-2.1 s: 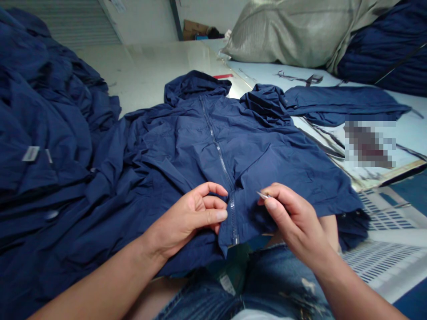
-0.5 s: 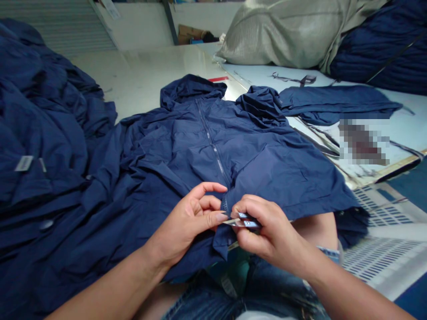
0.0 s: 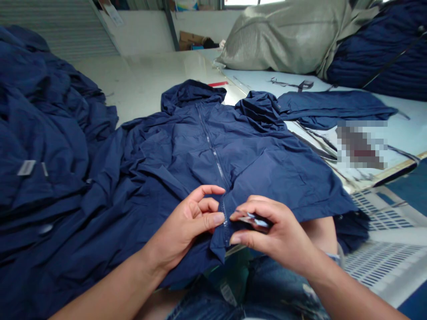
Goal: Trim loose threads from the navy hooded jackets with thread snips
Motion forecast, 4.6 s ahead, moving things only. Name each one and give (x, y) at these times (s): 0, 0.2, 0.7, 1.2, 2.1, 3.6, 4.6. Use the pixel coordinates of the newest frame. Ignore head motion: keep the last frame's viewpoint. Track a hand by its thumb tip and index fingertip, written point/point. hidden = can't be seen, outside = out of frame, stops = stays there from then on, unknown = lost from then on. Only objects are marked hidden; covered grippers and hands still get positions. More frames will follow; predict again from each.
metal thread snips: (255, 220) (259, 208) (248, 220) (237, 217) (225, 216) (287, 190) (352, 197)
left hand: (229, 217)/(223, 194) (226, 213)/(220, 193) (220, 207)/(216, 187) (217, 208)/(216, 188) (207, 203)/(208, 182) (208, 195)/(210, 188) (171, 196)/(181, 177)
right hand: (233, 232)/(235, 228) (239, 208)/(242, 216) (242, 226)/(244, 225) (229, 224)/(234, 224) (216, 220)/(218, 221) (279, 187)/(272, 183) (336, 192)/(319, 191)

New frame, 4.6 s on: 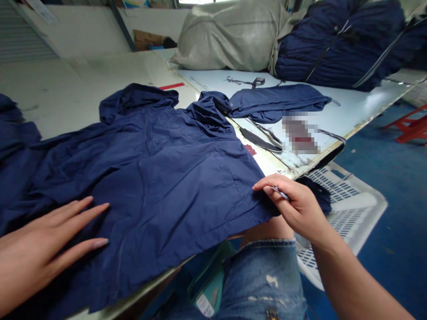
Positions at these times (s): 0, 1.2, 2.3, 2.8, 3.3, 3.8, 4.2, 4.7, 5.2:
navy hooded jacket: (147, 178) (167, 166) (170, 162) (169, 162) (170, 160) (171, 159) (173, 157) (173, 156) (167, 157)
metal thread snips: (280, 193) (268, 190) (259, 208) (260, 205) (260, 206) (259, 206) (258, 206) (258, 206) (266, 186)
left hand: (96, 231)/(112, 204) (240, 206)/(242, 205) (235, 200)/(236, 209) (238, 204)/(238, 209) (237, 203)/(238, 208) (238, 203)/(237, 210) (238, 204)/(237, 209) (238, 202)/(236, 208) (201, 157)/(201, 161)
right hand: (268, 190)/(255, 191) (262, 195)/(257, 188) (253, 211)/(248, 205) (255, 210)/(249, 203) (255, 210)/(248, 204) (254, 211)/(248, 205) (252, 210)/(246, 207) (251, 209)/(246, 207) (258, 188)/(255, 184)

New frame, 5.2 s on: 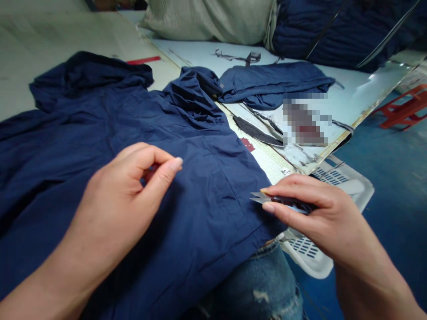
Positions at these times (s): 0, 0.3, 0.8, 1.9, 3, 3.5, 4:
navy hooded jacket: (120, 171) (118, 171) (105, 173) (125, 151) (120, 157) stops
metal thread snips: (274, 201) (264, 203) (269, 173) (225, 145) (225, 151) (223, 154) (220, 153)
left hand: (180, 165)/(182, 169) (223, 221)/(225, 212) (211, 276)/(239, 259) (204, 148)/(202, 155) (206, 153)/(204, 160) (205, 146)/(199, 157) (206, 147)/(201, 157)
right hand: (263, 204)/(259, 197) (255, 211)/(249, 200) (258, 181)/(253, 173) (215, 145)/(217, 148) (217, 154)/(220, 152) (216, 157)/(215, 153) (213, 157)/(211, 154)

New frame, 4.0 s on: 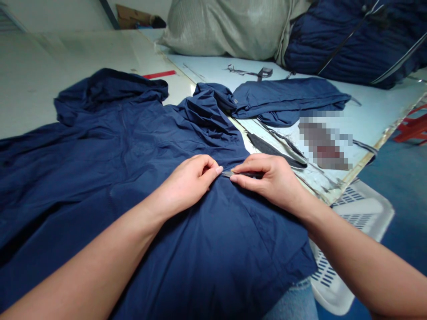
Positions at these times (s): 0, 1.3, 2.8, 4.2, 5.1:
metal thread snips: (239, 175) (245, 165) (240, 179) (230, 177) (239, 168)
left hand: (224, 168)/(218, 177) (214, 168)/(213, 170) (218, 181)/(219, 183) (217, 174)/(214, 180) (222, 199)/(212, 182)
right hand: (231, 180)/(229, 176) (236, 168)/(236, 168) (235, 182)/(233, 179) (224, 181)/(224, 179) (228, 180)/(237, 173)

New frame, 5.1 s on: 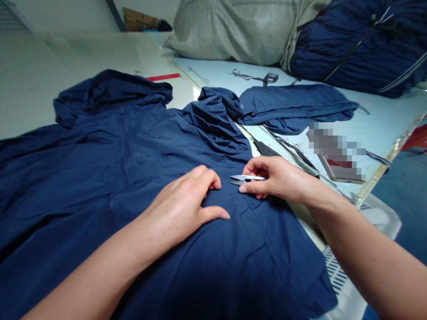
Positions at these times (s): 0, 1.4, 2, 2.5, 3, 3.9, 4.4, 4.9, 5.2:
navy hooded jacket: (140, 187) (142, 181) (137, 196) (140, 199) (143, 199) (143, 193) (142, 193) stops
metal thread snips: (248, 180) (249, 176) (249, 171) (272, 164) (246, 195) (240, 187) (244, 186) (253, 159) (242, 185)
left hand: (229, 213)/(218, 193) (233, 211)/(220, 184) (224, 186)/(213, 192) (229, 202)/(225, 194) (232, 197)/(224, 198) (232, 199)/(222, 196) (232, 196)/(222, 194) stops
right hand: (236, 193)/(245, 184) (238, 193)/(243, 179) (233, 184)/(238, 185) (246, 180)/(251, 173) (233, 196)/(228, 195) (232, 193)/(234, 195) (231, 198)/(234, 191) (236, 174)/(244, 175) (225, 200)/(232, 191)

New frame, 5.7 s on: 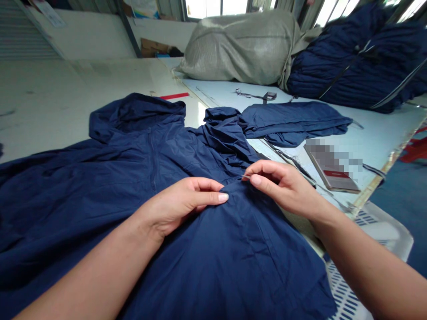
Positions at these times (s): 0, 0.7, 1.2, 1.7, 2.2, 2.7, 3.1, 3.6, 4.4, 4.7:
metal thread snips: (254, 179) (251, 190) (252, 190) (251, 191) (251, 190) (249, 193) (251, 188) (250, 194) stops
right hand: (248, 181)/(245, 184) (242, 201)/(240, 190) (243, 201)/(241, 190) (243, 204)/(238, 191) (241, 201)/(238, 190) (241, 205)/(235, 195) (242, 197)/(237, 192) (242, 205)/(238, 195) stops

